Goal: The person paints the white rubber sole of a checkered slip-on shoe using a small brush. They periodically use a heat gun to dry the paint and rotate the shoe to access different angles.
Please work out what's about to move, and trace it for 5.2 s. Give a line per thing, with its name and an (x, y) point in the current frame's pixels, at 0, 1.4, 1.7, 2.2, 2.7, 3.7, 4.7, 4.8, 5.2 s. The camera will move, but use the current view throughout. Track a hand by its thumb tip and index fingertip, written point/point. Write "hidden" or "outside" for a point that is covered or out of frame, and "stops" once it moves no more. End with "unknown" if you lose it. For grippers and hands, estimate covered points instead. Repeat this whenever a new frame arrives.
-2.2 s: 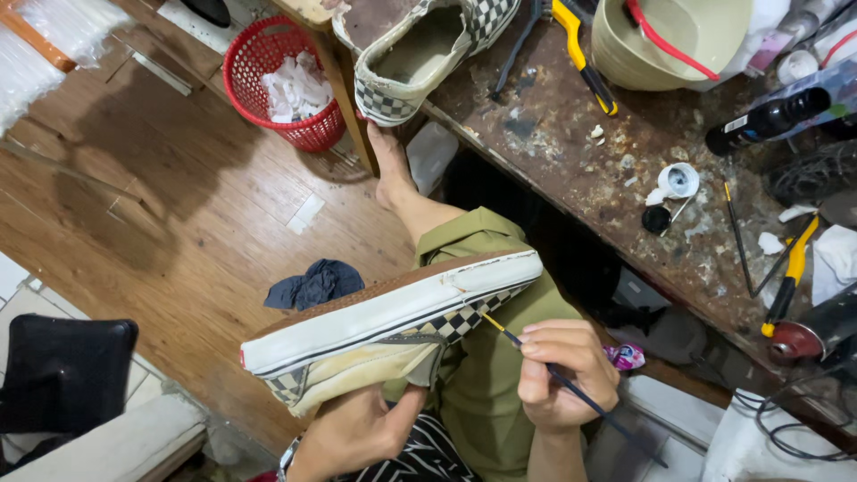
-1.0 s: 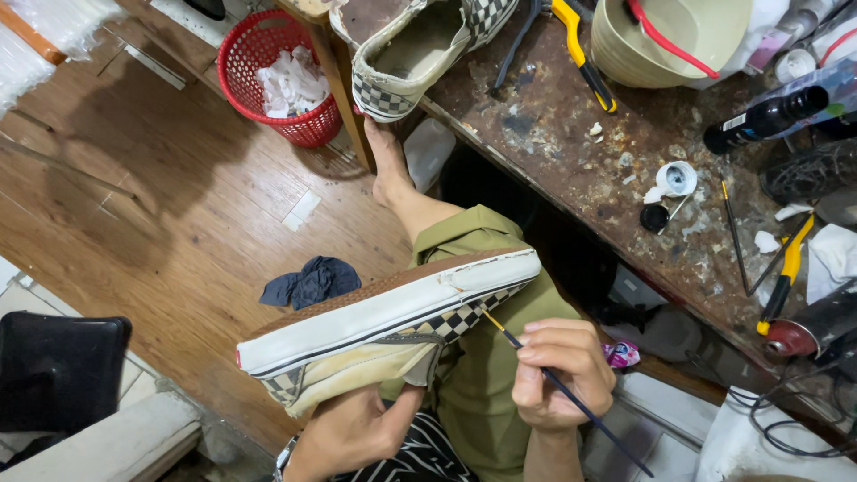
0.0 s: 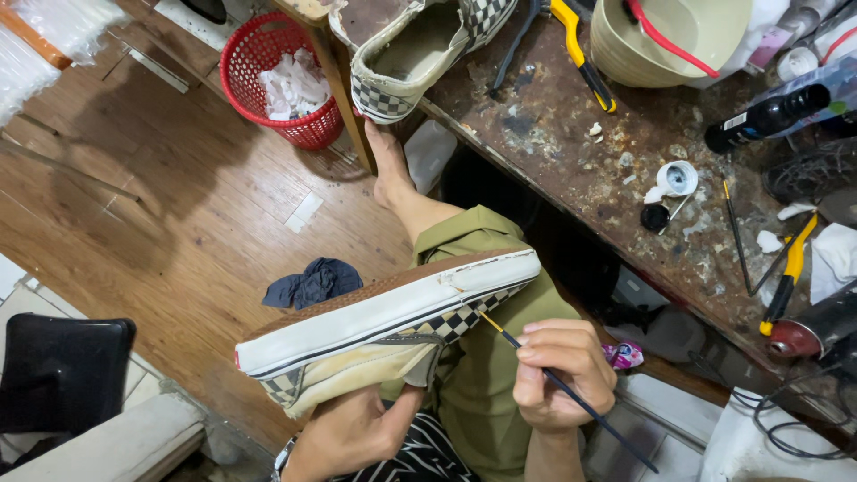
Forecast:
checkered slip-on shoe: (387, 328) (388, 330) (388, 329) (388, 329) (389, 329) (376, 263) (387, 278) (385, 279) (393, 271)
thin dark blue paintbrush: (566, 390) (567, 389) (567, 389) (567, 389) (572, 390) (675, 385) (777, 304) (774, 278) (766, 239)
left hand: (426, 382)/(435, 348) (425, 383)/(435, 341) (425, 384)/(434, 343) (425, 381)/(436, 345) (423, 385)/(432, 366) (342, 325)/(308, 299) (343, 334)/(413, 314) (347, 333)/(418, 310) (359, 318)/(363, 317)
right hand: (530, 363)/(526, 360) (532, 359)/(526, 359) (534, 359)/(529, 358) (532, 358)/(528, 358) (535, 357)/(532, 360) (662, 411)/(628, 383) (742, 291)/(796, 299) (735, 266)/(780, 271) (709, 230)/(746, 224)

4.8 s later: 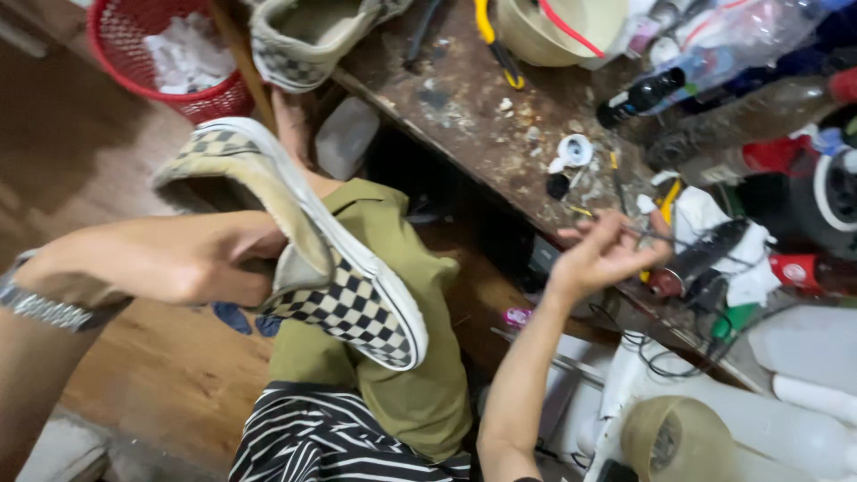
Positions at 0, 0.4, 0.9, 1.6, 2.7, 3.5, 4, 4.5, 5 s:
checkered slip-on shoe: (305, 252) (315, 245) (327, 242) (349, 263) (355, 271) stops
thin dark blue paintbrush: (649, 233) (643, 200) (638, 194) (580, 263) (519, 254) stops
left hand: (267, 309)/(343, 282) (281, 296)/(285, 295) (292, 295)/(298, 289) (336, 308)/(349, 311) (315, 260)/(323, 266) (313, 256)/(331, 268) stops
right hand: (622, 225)/(654, 227) (601, 195)/(629, 189) (597, 192)/(625, 185) (553, 282)/(512, 287) (438, 296)/(429, 313) (431, 299)/(424, 314) stops

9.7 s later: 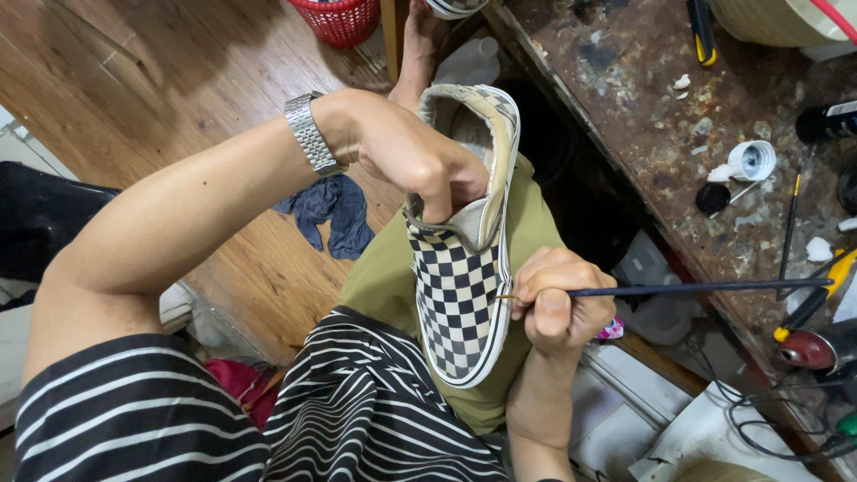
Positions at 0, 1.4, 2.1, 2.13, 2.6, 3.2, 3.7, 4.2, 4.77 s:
checkered slip-on shoe: (463, 238) (463, 238) (461, 218) (463, 204) (460, 194) (458, 208) (450, 216) (407, 246) (403, 280)
thin dark blue paintbrush: (664, 288) (670, 296) (747, 297) (749, 299) (835, 286) (845, 250) (840, 245) (758, 328) (656, 323)
left hand: (437, 210)/(443, 230) (442, 207)/(444, 227) (418, 235)/(473, 233) (415, 232)/(481, 223) (469, 264)/(488, 251) (461, 246)/(478, 245) (444, 258)/(461, 258) (447, 314)/(433, 288) (440, 344)/(420, 307)
right hand: (542, 297)/(522, 306) (545, 294)/(526, 303) (747, 298)/(702, 294) (759, 303)/(714, 296) (803, 271)/(796, 265) (776, 230)/(766, 224) (772, 228)/(766, 221) (712, 283)/(708, 276) (609, 280)/(628, 288)

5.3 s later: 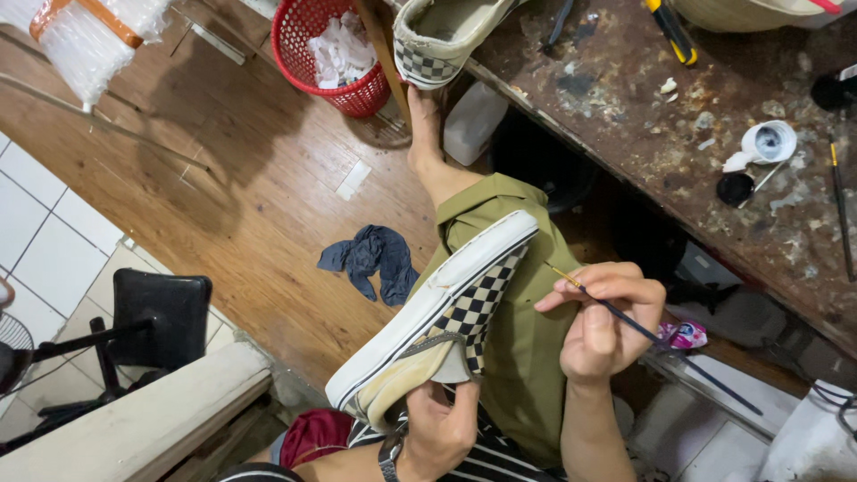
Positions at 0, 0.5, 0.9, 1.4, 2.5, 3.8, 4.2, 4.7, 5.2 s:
thin dark blue paintbrush: (651, 336) (647, 347) (615, 361) (606, 358) stops
left hand: (430, 368)/(444, 362) (467, 380)/(485, 364) (444, 361)/(447, 351) (443, 364)/(449, 355) (430, 362)/(442, 358) (435, 360)/(444, 355) (431, 362)/(440, 360) stops
right hand: (601, 312)/(602, 296) (577, 316)/(580, 310) (540, 317)/(541, 320) (533, 319)/(528, 319) (530, 318)/(526, 317) stops

